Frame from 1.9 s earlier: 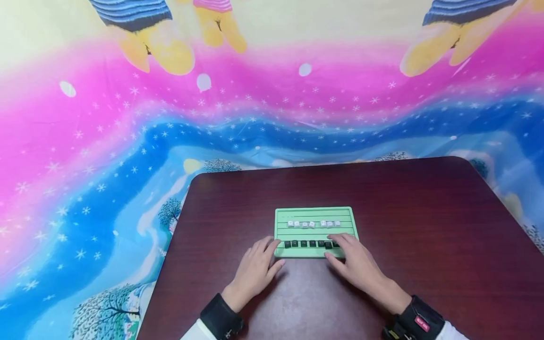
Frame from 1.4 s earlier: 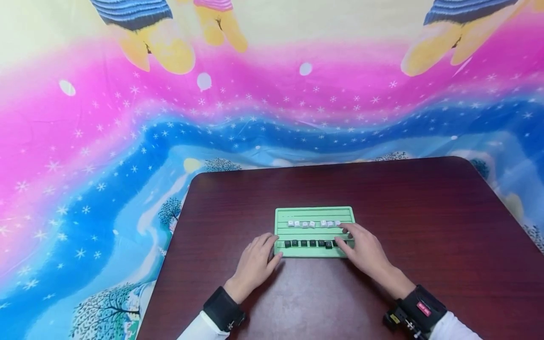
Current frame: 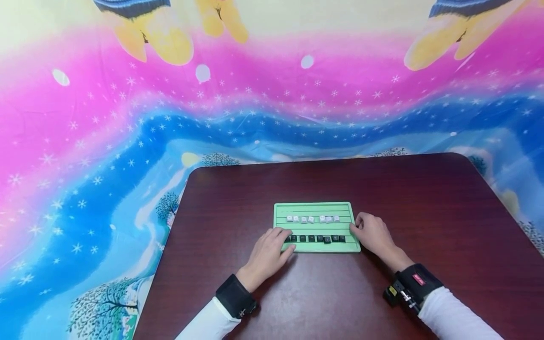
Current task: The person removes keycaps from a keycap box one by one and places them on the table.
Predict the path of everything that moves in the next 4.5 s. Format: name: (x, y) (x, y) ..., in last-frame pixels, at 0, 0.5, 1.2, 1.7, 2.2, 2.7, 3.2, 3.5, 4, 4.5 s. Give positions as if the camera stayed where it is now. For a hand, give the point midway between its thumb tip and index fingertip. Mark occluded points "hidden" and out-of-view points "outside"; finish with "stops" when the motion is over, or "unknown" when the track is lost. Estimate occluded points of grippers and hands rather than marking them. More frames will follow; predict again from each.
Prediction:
left hand: (297, 239) (299, 241) (304, 241) (310, 240) (317, 239) (320, 238) (329, 235) (335, 233) (340, 233) (344, 235)

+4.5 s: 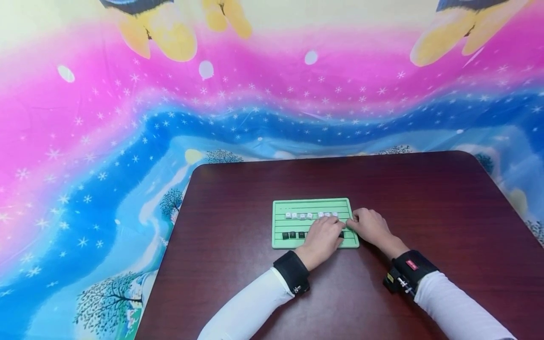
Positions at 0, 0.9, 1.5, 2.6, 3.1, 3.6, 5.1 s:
black keycap: (342, 234) (342, 234) (343, 235) (349, 240) (350, 245) (353, 251) (353, 264)
left hand: (347, 233) (343, 236) (343, 234) (351, 240) (352, 245) (356, 250) (354, 262)

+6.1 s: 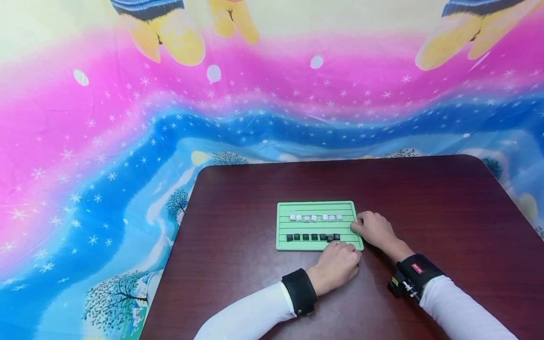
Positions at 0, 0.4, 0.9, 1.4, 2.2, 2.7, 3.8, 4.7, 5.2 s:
left hand: (361, 265) (362, 260) (360, 252) (355, 242) (349, 237) (343, 237) (342, 239) stops

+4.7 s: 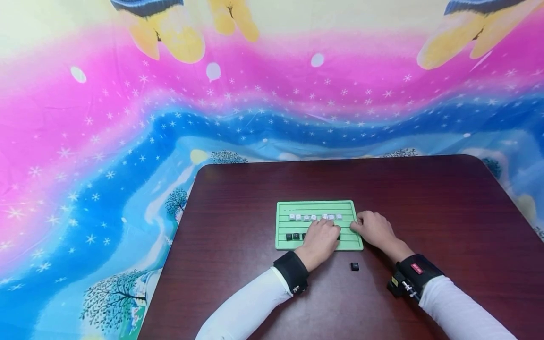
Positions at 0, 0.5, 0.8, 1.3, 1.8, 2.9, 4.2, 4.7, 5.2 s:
black keycap: (338, 237) (338, 236) (339, 237) (339, 237) (339, 235) (343, 237) (345, 247) (347, 250) (349, 256)
left hand: (340, 237) (339, 236) (339, 236) (339, 236) (339, 235) (345, 239) (347, 248) (349, 252) (351, 257)

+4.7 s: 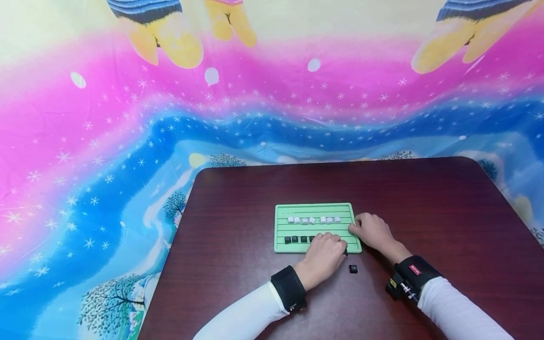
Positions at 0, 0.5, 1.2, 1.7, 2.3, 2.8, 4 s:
black keycap: (345, 252) (348, 258) (347, 267) stops
left hand: (347, 254) (349, 259) (348, 266) (348, 267) (349, 267) (348, 267) (349, 258)

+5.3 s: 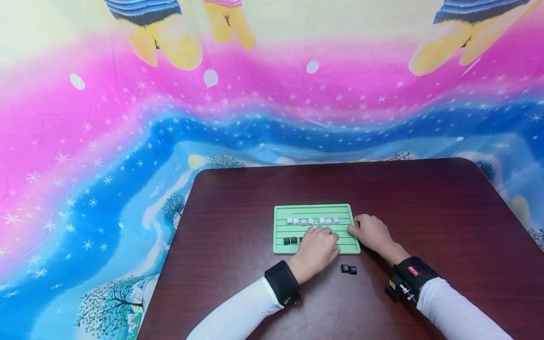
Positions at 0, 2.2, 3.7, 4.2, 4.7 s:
left hand: (340, 246) (331, 243) (330, 238) (331, 240) (333, 243)

